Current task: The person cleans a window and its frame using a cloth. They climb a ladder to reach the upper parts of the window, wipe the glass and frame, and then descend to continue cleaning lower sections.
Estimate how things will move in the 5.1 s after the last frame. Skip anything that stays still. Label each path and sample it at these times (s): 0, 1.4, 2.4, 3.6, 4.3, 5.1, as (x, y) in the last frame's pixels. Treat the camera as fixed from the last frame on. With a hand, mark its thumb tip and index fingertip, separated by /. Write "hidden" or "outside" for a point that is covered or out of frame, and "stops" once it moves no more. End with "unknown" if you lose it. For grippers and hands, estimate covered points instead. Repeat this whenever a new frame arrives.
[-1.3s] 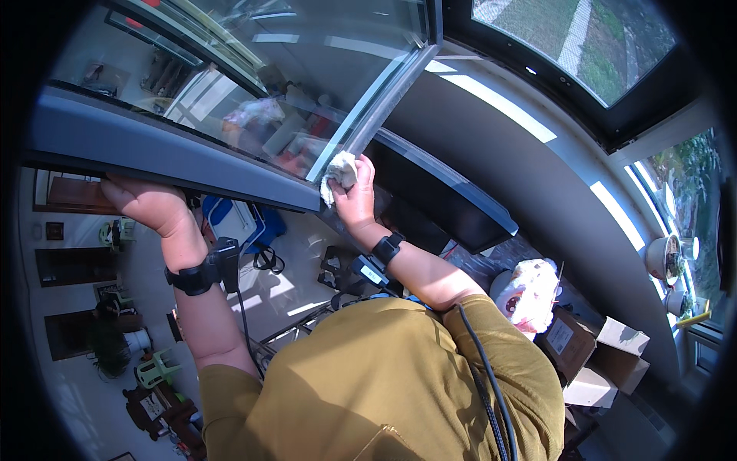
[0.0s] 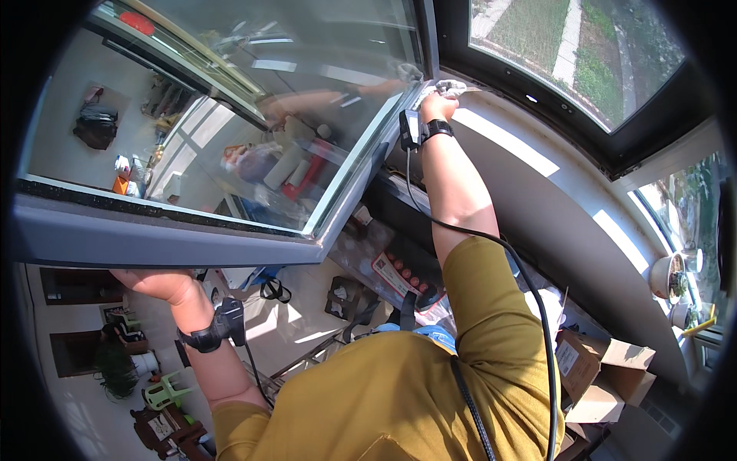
white cleaning cloth: (449, 89) (133, 268) (344, 173) hidden (162, 109) (345, 73)
gray-framed glass window sash: (242, 121) (294, 81) (172, 9) outside (198, 6) outside
left hand: (122, 248)/(118, 233) (117, 207)/(129, 183) (124, 206)/(133, 189) (131, 208)/(133, 190) (122, 209)/(133, 194) (129, 197)/(143, 181)

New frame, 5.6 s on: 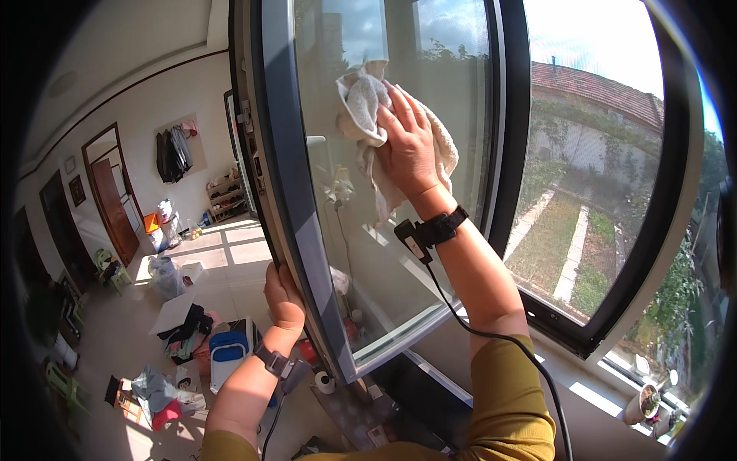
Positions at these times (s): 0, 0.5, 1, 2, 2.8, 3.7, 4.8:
white cleaning cloth: (386, 127) (497, 94) (380, 5) outside outside outside (359, 245)
gray-framed glass window sash: (380, 150) (386, 153) (382, 156) (373, 129) (389, 81) (383, 109) (387, 107)
left hand: (283, 264)/(291, 267) (288, 270)/(292, 270) (280, 271)/(287, 271) (286, 271)/(292, 275) (297, 285)/(303, 278) (289, 278)/(292, 273) (292, 261)/(290, 263)
right hand: (382, 138)/(376, 112) (481, 81)/(501, 89) outside outside outside outside (361, 251)/(341, 229)

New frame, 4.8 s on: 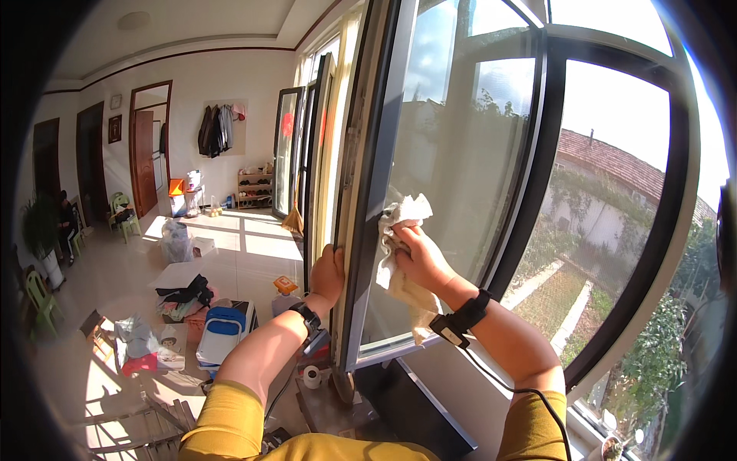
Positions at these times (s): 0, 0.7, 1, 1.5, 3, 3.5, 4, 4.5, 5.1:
white cleaning cloth: (403, 248) (474, 78) outside outside outside (416, 131) (377, 289) (354, 373) (361, 418)
gray-framed glass window sash: (443, 156) (433, 165) (432, 151) (429, 143) (427, 157) (420, 181) (399, 272) (405, 295) (396, 299)
left hand: (340, 250)/(336, 252) (349, 218)/(345, 218) (355, 225)/(350, 228) (360, 229)/(353, 231) (349, 232)/(346, 234) (349, 226)/(343, 228) (344, 216)/(342, 215) (340, 209)/(338, 209) (339, 209)/(333, 211)
right hand: (402, 253)/(394, 233) (477, 55)/(468, 51) outside outside outside unknown

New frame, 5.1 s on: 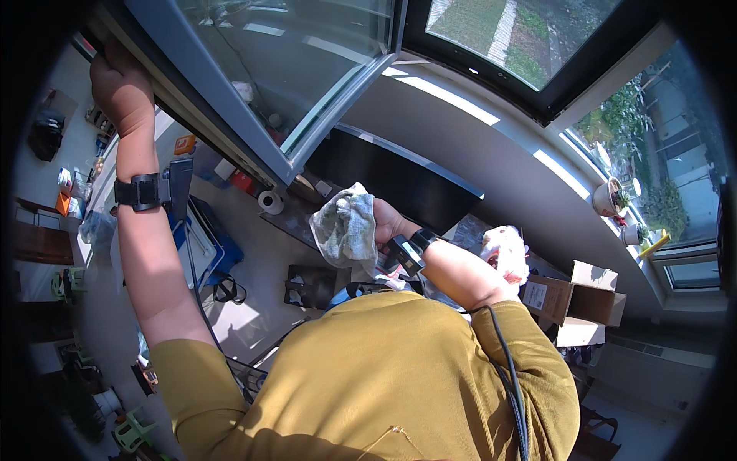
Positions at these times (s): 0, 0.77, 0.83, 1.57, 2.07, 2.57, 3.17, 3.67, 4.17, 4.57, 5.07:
white cleaning cloth: (344, 227) (394, 57) (391, 60) (352, 101) (300, 172) (288, 187) (328, 167) (425, 171) (550, 211) (531, 185) (502, 123)
gray-framed glass window sash: (282, 63) (257, 64) (256, 76) hidden hidden (270, 98) (263, 60) (287, 17) (296, 23) (342, 8) (342, 8)
left hand: (115, 40)/(120, 49) (87, 113)/(90, 113) (83, 134)/(84, 132) unknown
right hand: (351, 194)/(341, 199) (400, 51)/(388, 51) (398, 49)/(387, 49) (350, 87)/(351, 88) (305, 158)/(307, 153) (296, 169)/(288, 165) (331, 157)/(334, 152) (421, 169)/(423, 166) (562, 191)/(557, 184) (559, 165)/(548, 160) (536, 107)/(520, 95)

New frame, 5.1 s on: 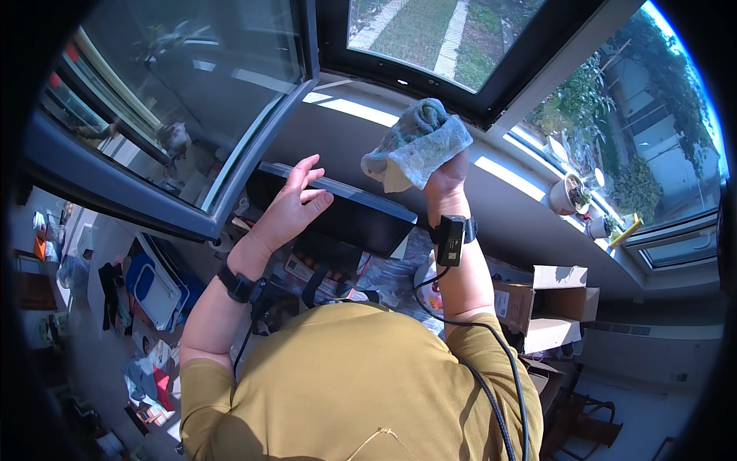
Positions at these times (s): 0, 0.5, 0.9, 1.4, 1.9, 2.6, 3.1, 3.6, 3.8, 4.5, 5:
white cleaning cloth: (417, 145) (365, 191) (374, 207) (582, 1) (522, 71) (471, 106) (351, 50) (417, 82) (459, 102) (368, 60) (361, 71)
left hand: (333, 192)/(318, 157) (349, 179)/(349, 159) (362, 245)/(366, 233) (235, 273)/(238, 260) (247, 265)/(246, 257) (231, 330)/(230, 325) (231, 349)/(231, 345) (234, 330)/(235, 327) (235, 327)/(235, 323) (242, 349)/(241, 344) (238, 352)/(237, 348)
right hand: (457, 119)/(436, 109) (389, 177)/(382, 168) (383, 201)/(369, 202) (563, 0)/outside (510, 75)/(513, 65) (467, 108)/(465, 108) (338, 60)/(332, 56) (417, 92)/(415, 89) (455, 109)/(455, 107) (364, 68)/(360, 65) (355, 75)/(355, 74)

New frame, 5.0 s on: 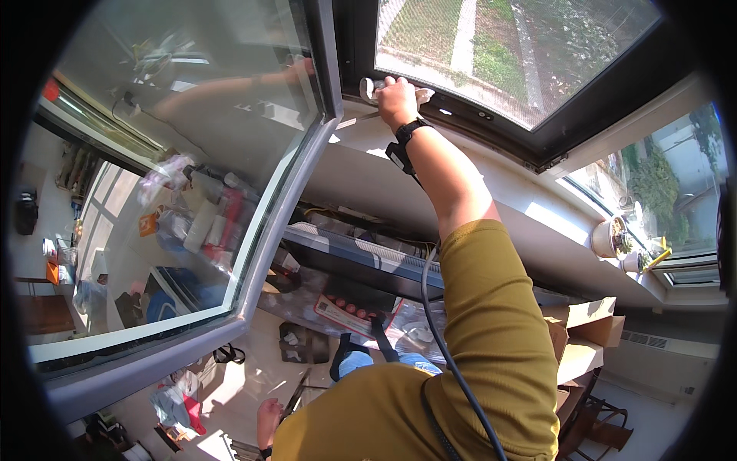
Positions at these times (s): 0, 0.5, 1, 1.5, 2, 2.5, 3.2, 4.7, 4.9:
white cleaning cloth: (391, 92) (509, 140) (511, 133) (370, 88) (450, 115) (519, 146) (566, 173) (580, 219) (546, 239)
left hand: (278, 405)/(276, 399) (279, 384)/(278, 379) (285, 400)/(283, 395) (280, 413)/(279, 410) (280, 402)/(279, 396) (283, 407)/(282, 404) (286, 398)/(287, 395) (319, 405)/(321, 404) (314, 399)/(313, 395)
right hand: (384, 99)/(383, 96) (500, 133)/(498, 130) (498, 129)/(499, 125) (360, 98)/(354, 95) (451, 121)/(446, 118) (525, 154)/(524, 148) (566, 183)/(575, 171) (549, 200)/(524, 186) (523, 231)/(492, 219)

